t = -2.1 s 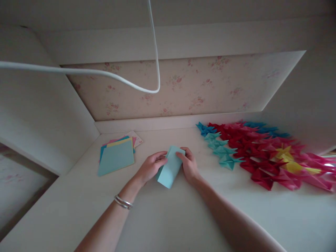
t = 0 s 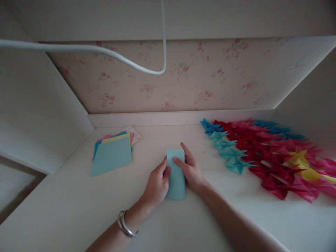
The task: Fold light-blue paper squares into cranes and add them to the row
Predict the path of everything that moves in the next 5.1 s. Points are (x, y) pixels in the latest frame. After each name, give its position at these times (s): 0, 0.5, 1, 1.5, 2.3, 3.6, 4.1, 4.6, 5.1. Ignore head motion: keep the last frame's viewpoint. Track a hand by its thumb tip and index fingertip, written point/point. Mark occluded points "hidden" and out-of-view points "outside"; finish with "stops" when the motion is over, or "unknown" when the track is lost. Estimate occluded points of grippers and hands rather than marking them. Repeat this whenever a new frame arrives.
light-blue origami paper: (176, 174) (176, 175) (175, 174) (175, 175) (174, 174) (169, 168) (165, 166) (163, 165) (161, 163)
left hand: (171, 167)/(172, 156) (171, 168)/(172, 156) (169, 167)/(168, 154) (167, 167)/(168, 154) (166, 165)/(168, 155) (159, 161)/(160, 152) (156, 160)/(157, 151) (154, 159)/(154, 150) (151, 158)/(151, 149)
right hand: (175, 157)/(181, 144) (175, 158)/(178, 146) (175, 157)/(178, 148) (176, 156)/(179, 149) (184, 151)/(181, 152) (174, 156)/(173, 167) (169, 161)/(176, 174) (165, 168)/(171, 179) (163, 174)/(171, 184)

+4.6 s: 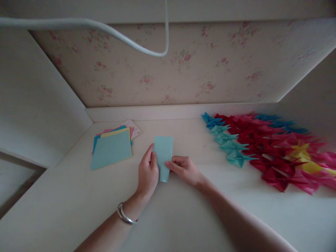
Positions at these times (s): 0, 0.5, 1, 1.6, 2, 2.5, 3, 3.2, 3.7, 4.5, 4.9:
light-blue origami paper: (163, 158) (162, 157) (170, 159) (164, 157) (161, 154) (160, 153) (166, 152) (169, 152) (179, 196) (170, 190) (167, 181)
left hand: (154, 152)/(154, 144) (152, 151)/(151, 143) (160, 154)/(158, 146) (154, 152)/(152, 143) (152, 151)/(150, 143) (150, 150)/(148, 143) (158, 151)/(156, 147) (161, 156)/(162, 156) (164, 195)/(168, 184) (170, 203)/(177, 202) (164, 194)/(162, 207)
right hand: (166, 161)/(172, 172) (163, 167)/(171, 177) (172, 152)/(176, 164) (165, 162)/(172, 170) (163, 168)/(172, 173) (162, 172)/(172, 176) (173, 152)/(170, 156) (176, 154)/(172, 160) (186, 198)/(179, 191) (182, 190)/(182, 201) (180, 190)/(176, 193)

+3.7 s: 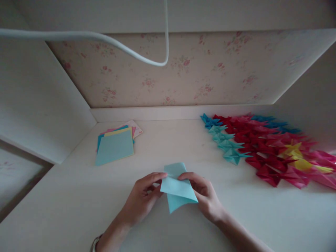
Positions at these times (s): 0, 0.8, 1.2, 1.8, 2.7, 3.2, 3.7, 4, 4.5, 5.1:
light-blue origami paper: (178, 188) (170, 182) (167, 174) (166, 172) (168, 181) (167, 198) (166, 203) (169, 201) stops
left hand: (164, 187)/(168, 177) (170, 193)/(176, 193) (164, 186)/(163, 198) (164, 184)/(167, 185) (159, 180)/(157, 170) (162, 185)/(165, 174) (162, 184)/(163, 185) (162, 184)/(163, 185) (163, 187)/(165, 184) (162, 186)/(166, 182)
right hand: (184, 187)/(178, 184) (181, 181)/(180, 192) (179, 182)/(175, 185) (176, 182)/(172, 187) (178, 179)/(180, 189) (174, 188)/(179, 199) (174, 188)/(175, 194) (176, 184)/(177, 190) (177, 184)/(177, 189) (176, 183)/(176, 186)

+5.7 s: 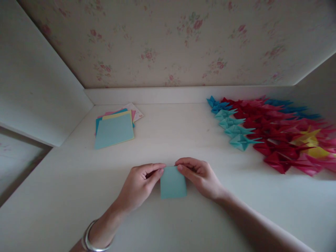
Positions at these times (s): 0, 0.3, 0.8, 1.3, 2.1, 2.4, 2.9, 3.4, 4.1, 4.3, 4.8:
light-blue origami paper: (173, 183) (172, 182) (166, 183) (165, 183) (165, 182) (165, 182) (165, 178) (166, 177) (168, 177) (166, 176) (170, 176)
left hand: (164, 170)/(168, 167) (162, 169)/(167, 167) (159, 168)/(165, 166) (158, 167)/(164, 165) (158, 166)/(162, 165) (158, 166)/(162, 164) (156, 165)/(160, 162) (157, 165)/(160, 163) (157, 164)/(160, 162) (157, 163)/(159, 160) (159, 165)/(162, 163)
right hand: (178, 166)/(175, 168) (178, 166)/(175, 169) (177, 167)/(177, 172) (176, 172)/(176, 176) (176, 168)/(174, 169) (176, 168)/(174, 172) (176, 169)/(175, 175) (177, 166)/(179, 178) (179, 162)/(178, 173) (177, 166)/(178, 178) (178, 166)/(183, 179)

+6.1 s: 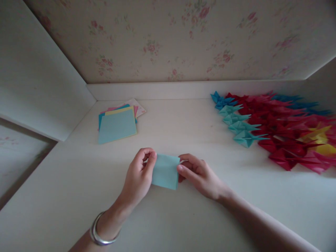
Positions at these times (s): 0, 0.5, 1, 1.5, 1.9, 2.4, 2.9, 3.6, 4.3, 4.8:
light-blue origami paper: (165, 172) (174, 168) (176, 170) (178, 172) (168, 160) (167, 155) (167, 152) (170, 148) stops
left hand: (155, 152)/(155, 156) (159, 158)/(162, 154) (161, 158)/(163, 156) (160, 163)/(166, 160) (163, 161)/(162, 177) (166, 163)/(170, 168) (164, 162)/(161, 160) (168, 168)/(165, 158) (169, 166)/(172, 164) (169, 165)/(168, 160)
right hand: (177, 166)/(175, 167) (182, 159)/(177, 148) (183, 159)/(179, 150) (183, 159)/(179, 151) (190, 160)/(182, 153) (184, 173)/(179, 167) (184, 164)/(183, 168) (186, 158)/(182, 163) (183, 157)/(181, 161) (183, 157)/(185, 158)

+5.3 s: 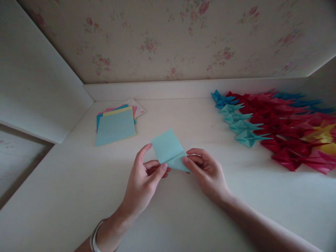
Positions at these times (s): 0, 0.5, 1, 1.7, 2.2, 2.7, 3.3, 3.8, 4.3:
left hand: (168, 164)/(152, 146) (171, 166)/(170, 164) (171, 165)/(171, 166) (165, 160)/(166, 167) (161, 158)/(163, 162) (164, 161)/(164, 162) (167, 166)/(171, 169) (170, 167)/(172, 171) (170, 167)/(169, 174)
right hand: (184, 159)/(186, 155) (183, 162)/(183, 156) (183, 161)/(182, 155) (183, 161)/(182, 156) (182, 165)/(179, 168) (184, 160)/(182, 165) (183, 156)/(181, 159) (183, 156)/(184, 164) (182, 158)/(186, 155)

